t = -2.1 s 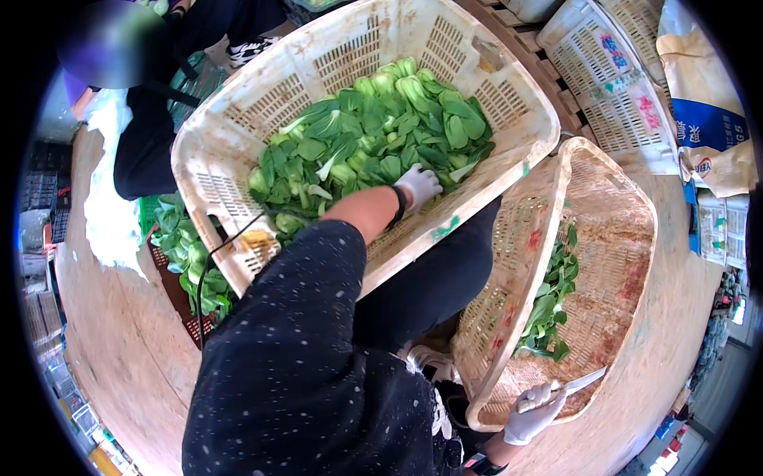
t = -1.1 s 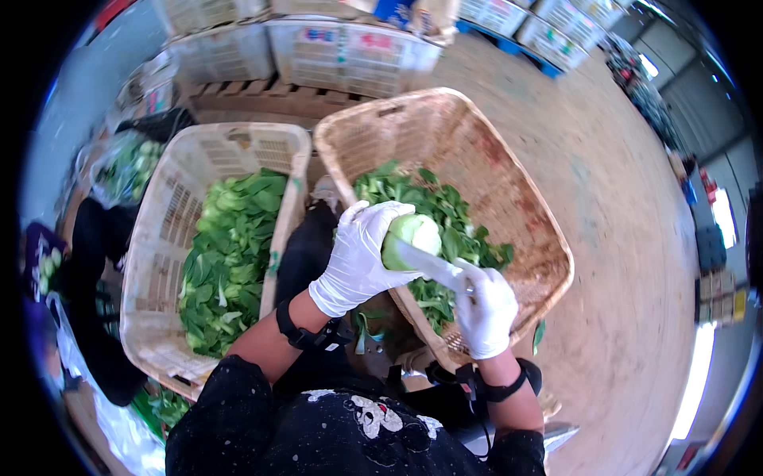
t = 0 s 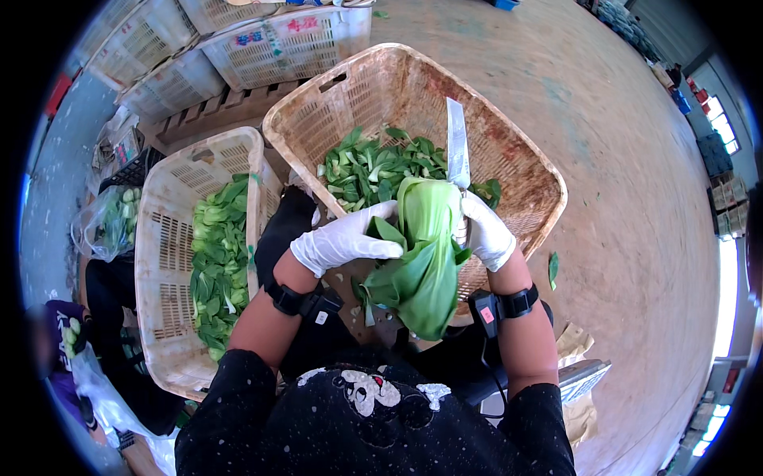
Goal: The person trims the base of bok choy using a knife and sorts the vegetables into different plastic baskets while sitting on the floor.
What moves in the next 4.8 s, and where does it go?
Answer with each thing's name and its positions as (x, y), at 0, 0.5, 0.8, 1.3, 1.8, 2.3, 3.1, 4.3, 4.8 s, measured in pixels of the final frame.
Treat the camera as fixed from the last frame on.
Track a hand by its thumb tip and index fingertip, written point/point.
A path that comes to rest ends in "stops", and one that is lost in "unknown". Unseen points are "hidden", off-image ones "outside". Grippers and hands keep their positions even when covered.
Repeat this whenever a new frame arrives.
kitchen knife: (458, 157) (449, 155) (482, 148) (474, 158) (483, 166) (500, 177) (474, 173) (479, 185) (399, 218)
bok choy head: (424, 250) (394, 229) (319, 239) (249, 440) hidden hidden hidden hidden hidden
bok choy head: hidden hidden hidden hidden hidden (222, 219) (207, 188) (431, 234) (399, 213)
left hand: (405, 250)/(417, 213) (378, 201)/(396, 189) (278, 241)/(318, 181) (227, 449)/(235, 442) (152, 255)/(149, 241) (212, 210)/(216, 227) (207, 188)/(176, 174) (427, 245)/(436, 174) (417, 236)/(395, 185)
right hand: (458, 198)/(438, 205) (445, 196)/(431, 184) (474, 170)/(453, 166) (473, 176)/(456, 172) (480, 178)/(468, 179) (500, 193)/(502, 208) (469, 203)/(466, 191) (452, 244)/(444, 193) (435, 231)/(432, 212)

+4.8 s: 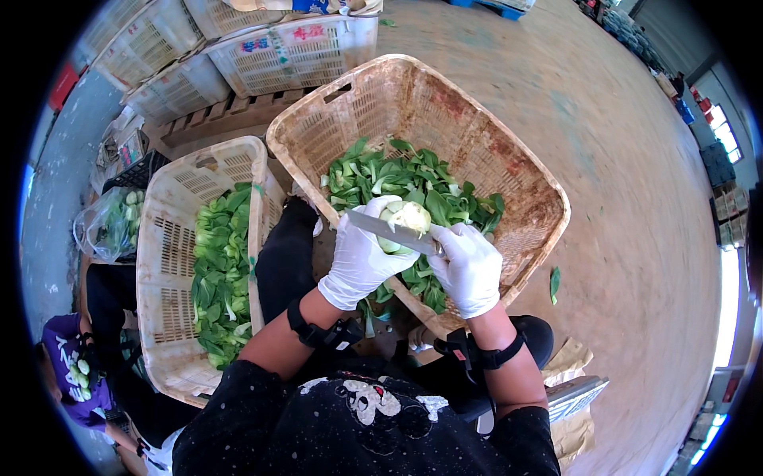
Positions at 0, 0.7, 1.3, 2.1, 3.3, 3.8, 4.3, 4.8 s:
kitchen knife: (403, 237) (453, 205) (409, 254) (414, 214) (453, 217) (455, 212) (448, 213) (394, 228)
bok choy head: (403, 232) (392, 242) (382, 247) (198, 331) hidden hidden hidden hidden
bok choy head: hidden hidden hidden hidden (267, 289) (257, 301) (230, 300) (305, 226)
left hand: (420, 255)/(400, 203) (411, 273)/(405, 211) (397, 270)/(381, 222) (159, 348)/(157, 281) (255, 274)/(254, 279) (250, 298)/(241, 306) (211, 305)/(215, 296) (322, 252)/(299, 193)
right hand: (438, 250)/(436, 232) (428, 251)/(431, 206) (435, 260)/(428, 237) (423, 241)/(426, 228) (442, 234)/(441, 239) (445, 228)/(441, 233) (436, 232)/(430, 234) (411, 244)/(401, 221)

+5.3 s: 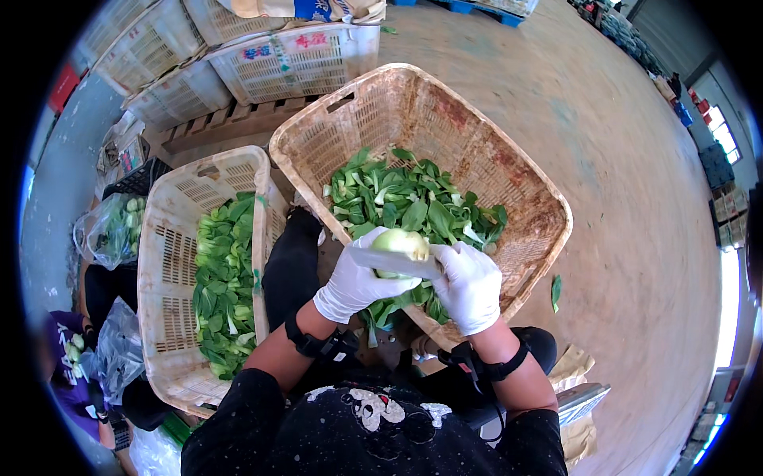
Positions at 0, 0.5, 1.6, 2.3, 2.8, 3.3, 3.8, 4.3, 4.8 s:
kitchen knife: (405, 265) (444, 241) (429, 230) (394, 262) (468, 232) (395, 246) (438, 231) (423, 239) (371, 280)
bok choy head: (401, 257) (415, 252) (413, 271) (388, 256) (336, 276) (258, 459) hidden hidden hidden
bok choy head: hidden hidden hidden hidden hidden hidden (252, 316) (217, 295) (366, 258)
left hand: (417, 289)/(408, 247) (433, 274)/(418, 228) (421, 281)/(412, 241) (413, 274)/(395, 235) (362, 294)/(339, 248) (231, 454)/(231, 464) (229, 295)/(240, 311) (217, 286)/(208, 277) (383, 284)/(366, 245)
right hand: (434, 266)/(438, 257) (426, 274)/(444, 218) (418, 279)/(426, 240) (423, 271)/(420, 246) (460, 241)/(464, 231) (400, 278)/(392, 266) (431, 255)/(426, 250) (412, 258)/(411, 254) (403, 289)/(395, 267)

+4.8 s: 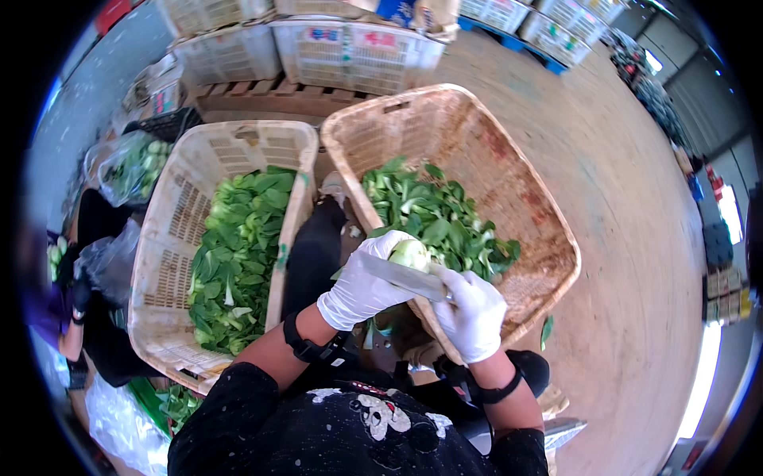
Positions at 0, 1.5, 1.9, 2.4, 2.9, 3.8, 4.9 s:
kitchen knife: (412, 281) (504, 239) (476, 254) (475, 275) (473, 280) (510, 227) (532, 251)
bok choy head: (408, 259) (178, 415) hidden hidden hidden hidden hidden
bok choy head: hidden hidden hidden (214, 296) (210, 290) (321, 214) (452, 270)
left hand: (423, 286)/(416, 247) (142, 396)/(140, 390) (128, 329)/(125, 323) (198, 295)/(199, 299) (190, 288)/(196, 297) (285, 222)/(298, 179) (456, 297)/(459, 251)
right hand: (439, 295)/(439, 273) (494, 259)/(478, 256) (470, 270)/(462, 275) (465, 290)/(466, 290) (462, 292)/(466, 291) (482, 256)/(481, 245) (515, 260)/(527, 248)

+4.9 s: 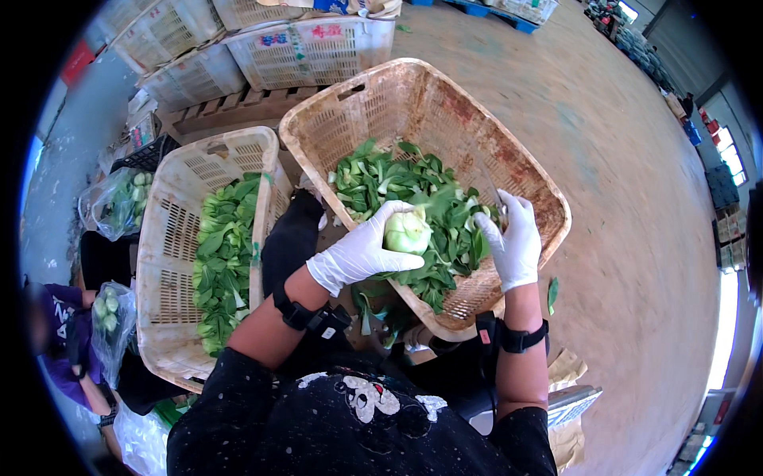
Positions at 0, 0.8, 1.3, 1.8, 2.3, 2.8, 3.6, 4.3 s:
kitchen knife: (498, 205) (464, 199) (461, 186) (430, 210) (441, 240) (440, 265) (433, 258) (431, 225)
bok choy head: (410, 238) (389, 222) (349, 212) (166, 397) hidden hidden hidden hidden
bok choy head: hidden hidden hidden hidden (199, 351) (227, 318) (229, 336) (197, 220)
left hand: (417, 265)/(416, 217) (401, 243)/(388, 200) (365, 229)/(350, 190) (135, 397)/(142, 379) (157, 379)/(151, 381) (217, 316)/(215, 321) (225, 334)/(219, 335) (173, 269)/(198, 235)
right hand: (481, 218)/(493, 203) (463, 227)/(469, 222) (454, 219)/(456, 217) (430, 230)/(427, 233) (437, 242)/(435, 239) (427, 263)/(440, 253) (425, 259)/(432, 249) (409, 256)/(409, 244)

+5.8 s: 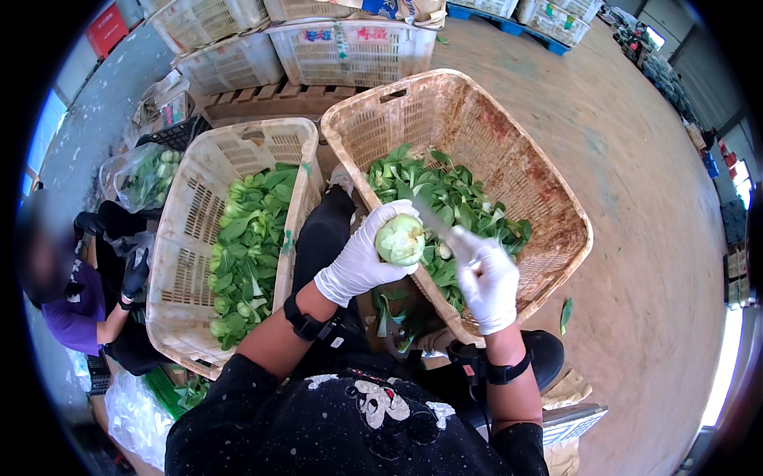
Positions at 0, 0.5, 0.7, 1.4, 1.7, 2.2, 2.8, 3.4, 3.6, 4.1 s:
kitchen knife: (436, 226) (433, 234) (420, 261) (457, 231) (374, 315) (487, 239) (487, 236) (481, 191) (512, 184) (415, 244)
bok choy head: (401, 240) (402, 273) (397, 268) (224, 301) (209, 421) hidden hidden hidden hidden hidden
bok choy head: hidden hidden hidden hidden (228, 331) (228, 331) (226, 317) (311, 200) (381, 208) (431, 220)
left hand: (413, 268)/(413, 213) (417, 303)/(418, 248) (412, 304)/(414, 247) (217, 329)/(221, 261) (179, 395)/(179, 394) (189, 290)/(192, 291) (220, 305)/(219, 310) (291, 183)/(319, 172) (380, 216)/(376, 177) (442, 252)/(427, 208)
right hand: (462, 259)/(459, 237) (464, 254)/(464, 249) (448, 269)/(448, 264) (452, 247)/(439, 251) (392, 312)/(383, 327) (472, 251)/(461, 251) (472, 255)/(464, 257) (462, 228)/(460, 218) (485, 227)/(483, 213) (458, 261)/(453, 238)

